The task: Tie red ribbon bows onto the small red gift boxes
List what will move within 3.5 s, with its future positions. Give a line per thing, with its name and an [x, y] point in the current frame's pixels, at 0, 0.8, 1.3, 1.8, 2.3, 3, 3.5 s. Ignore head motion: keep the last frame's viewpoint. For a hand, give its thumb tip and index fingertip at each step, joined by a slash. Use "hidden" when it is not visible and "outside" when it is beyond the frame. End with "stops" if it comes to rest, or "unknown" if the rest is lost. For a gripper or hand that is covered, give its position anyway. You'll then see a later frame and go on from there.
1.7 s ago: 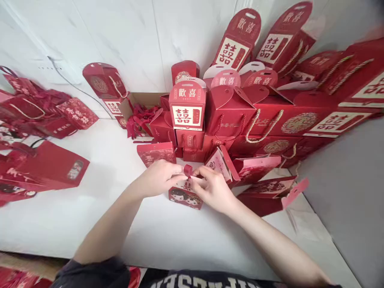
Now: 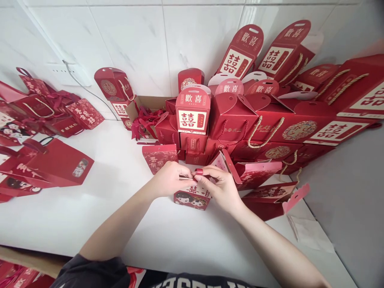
red gift box with cartoon couple: [193, 195] [122, 169] [82, 154] stops
small red floral gift box: [160, 156] [160, 156] [160, 156] [163, 164] [187, 163] stops
right hand: [198, 177]/[195, 176] [219, 185]/[210, 183] [221, 182]/[212, 181] [221, 185]/[213, 182] [220, 184]/[212, 182] [227, 176]/[219, 175] [227, 176]/[220, 176]

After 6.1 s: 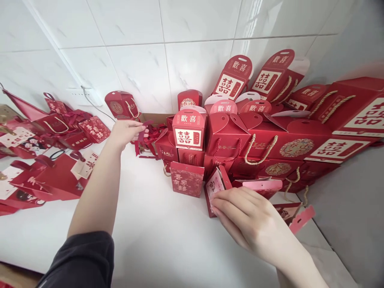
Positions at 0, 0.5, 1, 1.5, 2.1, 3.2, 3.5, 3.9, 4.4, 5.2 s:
red ribbon strap with gold stud: hidden hidden hidden hidden [139, 129] [162, 149] [184, 176] [188, 184] [235, 176] [232, 170]
left hand: [146, 129]/[147, 128] [130, 133]/[130, 133] [154, 117]/[152, 116] [153, 122]/[151, 122] [144, 111]/[144, 109] [145, 114]/[145, 120] [167, 141]/[167, 145] [165, 151]/[166, 154] unknown
right hand: [220, 208]/[215, 208] [226, 204]/[220, 203] [235, 193]/[225, 189] [234, 190]/[225, 187] [232, 193]/[223, 191] [202, 189]/[194, 171] [189, 210]/[175, 197] [187, 214]/[186, 211] [221, 204]/[222, 201] [217, 199]/[219, 198]

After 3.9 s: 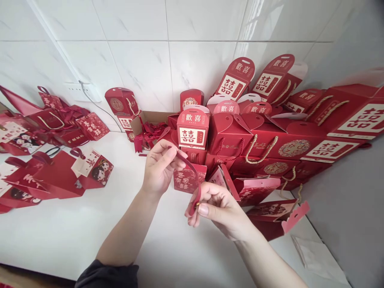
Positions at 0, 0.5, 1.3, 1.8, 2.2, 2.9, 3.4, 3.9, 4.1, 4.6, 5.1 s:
red ribbon strap with gold stud: [197, 180] [242, 172] [238, 167] [233, 168] [238, 169] [227, 169] [227, 176] [229, 175] [230, 175] [236, 181] [229, 177]
right hand: [197, 208]/[195, 205] [227, 198]/[230, 196] [224, 195]/[226, 193] [216, 196]/[214, 191] [215, 195]/[218, 190] [224, 191]/[222, 187] [224, 193]/[225, 193] [225, 193]/[222, 195] [227, 196]/[223, 195] [225, 205]/[227, 204] [223, 204]/[224, 204]

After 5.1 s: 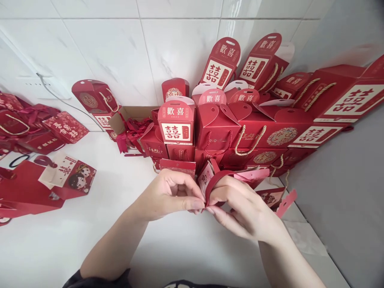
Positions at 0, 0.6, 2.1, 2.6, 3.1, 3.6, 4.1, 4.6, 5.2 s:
small red floral gift box: [178, 166] [178, 166] [178, 166] [178, 166] [178, 166] [178, 166] [178, 166] [178, 184] [173, 186]
red ribbon strap with gold stud: [216, 178] [213, 182] [212, 173] [210, 182] [217, 183] [210, 169] [258, 243] [191, 204] [177, 200]
left hand: [205, 207]/[201, 202] [201, 225]/[197, 207] [209, 227]/[201, 217] [210, 232]/[204, 220] [206, 219]/[210, 188] [204, 201]/[200, 197] [176, 168]/[181, 157] [174, 176]/[184, 168] [173, 185]/[182, 176]
right hand: [211, 209]/[212, 209] [208, 214]/[207, 213] [216, 218]/[212, 218] [218, 217]/[213, 219] [219, 204]/[211, 207] [213, 198]/[210, 193] [213, 199]/[207, 199] [193, 196]/[183, 197] [185, 188]/[179, 190]

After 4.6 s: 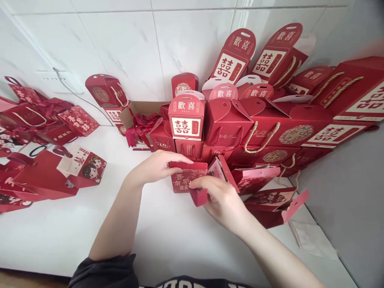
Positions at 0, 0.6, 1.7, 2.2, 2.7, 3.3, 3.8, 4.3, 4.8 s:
small red floral gift box: [187, 177] [182, 178] [180, 185] [183, 188] [185, 191] [194, 221] [199, 218] [201, 207] [199, 209]
red ribbon strap with gold stud: [199, 196] [184, 192] [186, 203] [188, 195] [190, 162] [194, 168] [195, 184] [193, 183] [188, 188]
left hand: [182, 169]/[192, 162] [181, 178]/[189, 170] [180, 182]/[192, 170] [185, 182]/[189, 180] unknown
right hand: [201, 189]/[191, 190] [193, 181]/[187, 183] [191, 184]/[188, 186] [195, 183]/[189, 185] [193, 181]/[194, 182] [213, 176]/[211, 159] [207, 176]/[203, 174] [202, 188]/[194, 189] [204, 193]/[194, 195]

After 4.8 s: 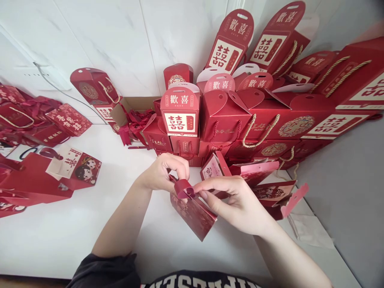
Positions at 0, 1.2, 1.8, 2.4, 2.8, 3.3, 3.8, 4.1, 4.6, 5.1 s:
small red floral gift box: [194, 213] [175, 187] stops
red ribbon strap with gold stud: [184, 189] [177, 163] [174, 161] [176, 161] [174, 169] stops
left hand: [183, 210]/[181, 192] [174, 176]/[172, 182] [178, 164]/[173, 168] [174, 169]/[170, 172] [173, 177]/[164, 177] [172, 177]/[166, 178] [173, 177]/[169, 180] [174, 176]/[170, 179] [173, 177]/[166, 178] [173, 177]/[164, 177]
right hand: [200, 193]/[190, 197] [181, 172]/[181, 175] [184, 172]/[185, 174] [184, 171]/[184, 174] [179, 178]/[181, 172] [183, 176]/[182, 176] [187, 175]/[182, 176] [186, 176]/[182, 176] stops

